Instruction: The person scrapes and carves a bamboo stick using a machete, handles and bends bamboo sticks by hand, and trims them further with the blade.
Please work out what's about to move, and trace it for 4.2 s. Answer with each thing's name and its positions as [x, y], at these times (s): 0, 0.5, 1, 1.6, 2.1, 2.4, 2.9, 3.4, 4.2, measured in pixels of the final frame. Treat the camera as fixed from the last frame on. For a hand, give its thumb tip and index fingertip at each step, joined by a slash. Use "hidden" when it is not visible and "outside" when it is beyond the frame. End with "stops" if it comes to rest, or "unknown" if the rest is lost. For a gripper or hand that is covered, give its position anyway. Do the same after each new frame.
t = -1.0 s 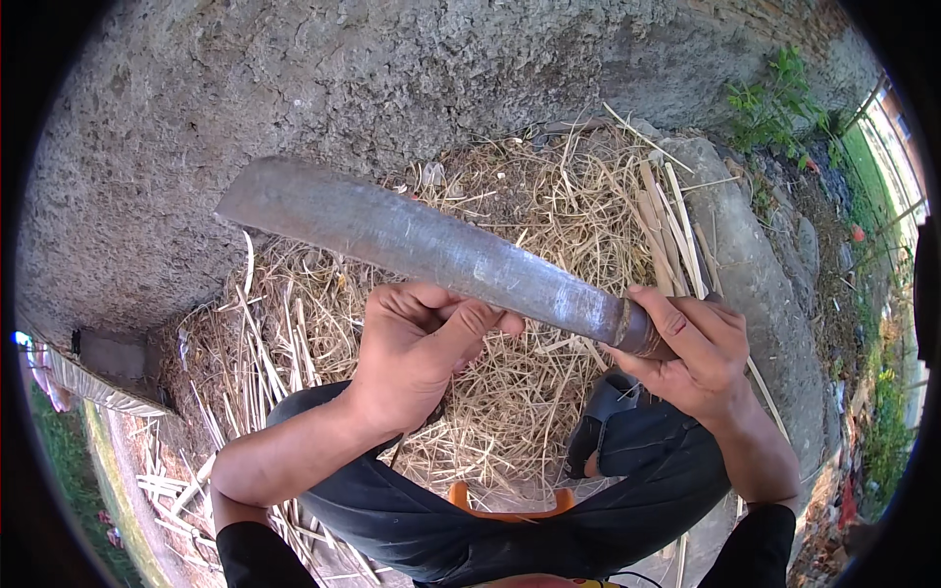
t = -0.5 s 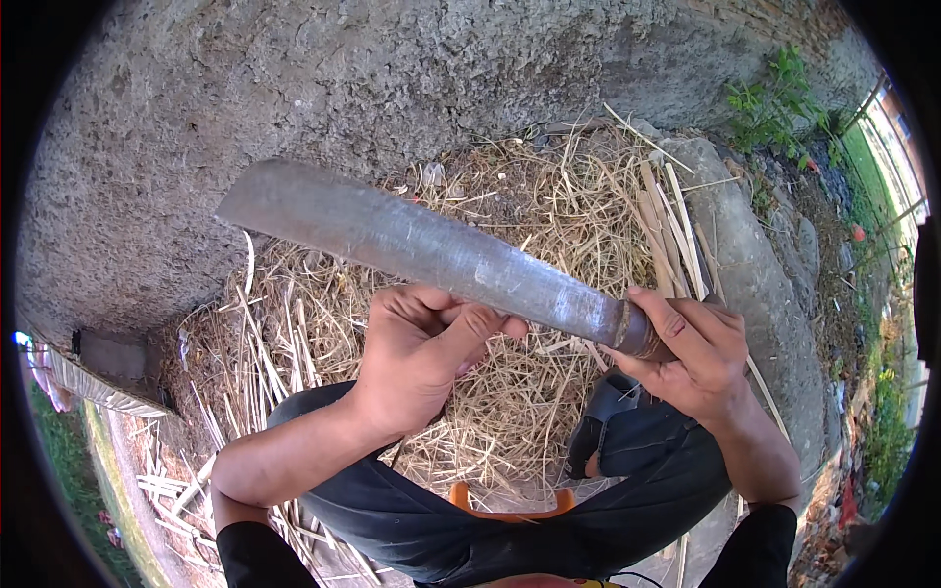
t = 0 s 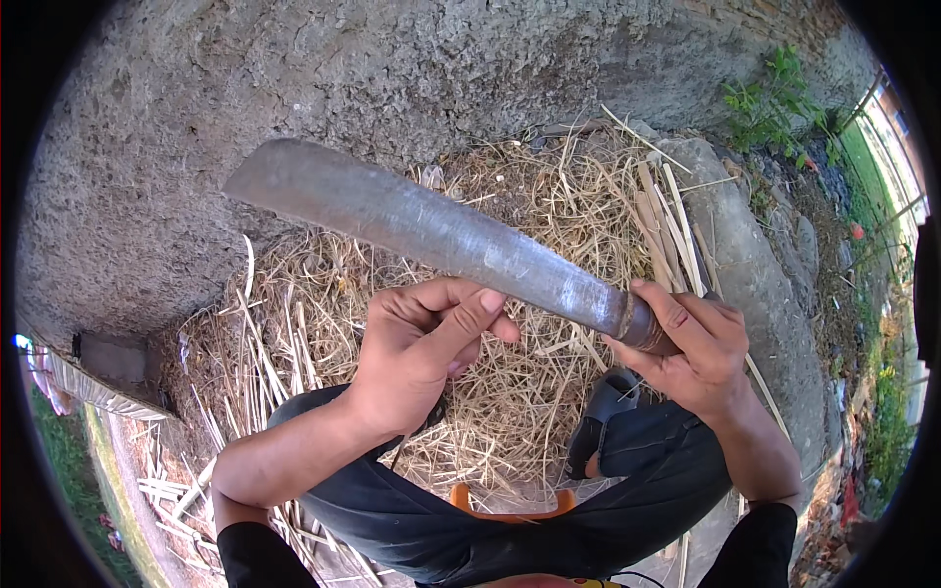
machete with wooden handle: [463, 243] [467, 237] [464, 278] [463, 280] [492, 240] [556, 147] [565, 145] [510, 200] [592, 200]
thin bamboo stick: [404, 441] [415, 436] [416, 432] [412, 435] [437, 400] [450, 367] [455, 377] [447, 386] [489, 273]
left hand: [488, 297]/[511, 291] [485, 293]/[511, 301] [490, 292]/[508, 295] [490, 296]/[516, 294] [488, 290]/[513, 280] [483, 274]/[515, 279] [487, 290]/[522, 296] [486, 292]/[519, 305] [476, 191]/[524, 224]
right hand: [619, 339]/[641, 279] [618, 340]/[639, 283] [613, 351]/[628, 293] [621, 344]/[630, 287] [624, 332]/[641, 277] [660, 302]/[699, 248] [654, 309]/[689, 251] [638, 332]/[669, 276] [641, 245]/[681, 173]

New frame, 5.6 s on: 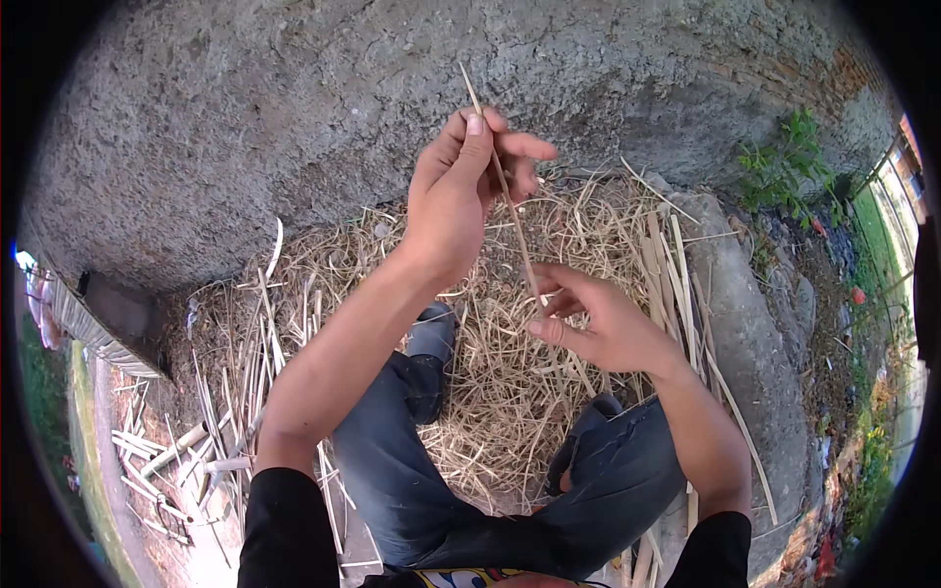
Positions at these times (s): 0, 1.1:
thin bamboo stick: [506, 194] [268, 252]
left hand: [481, 113]/[513, 132] [261, 216]/[333, 162]
right hand: [537, 316]/[540, 267] [402, 412]/[426, 428]

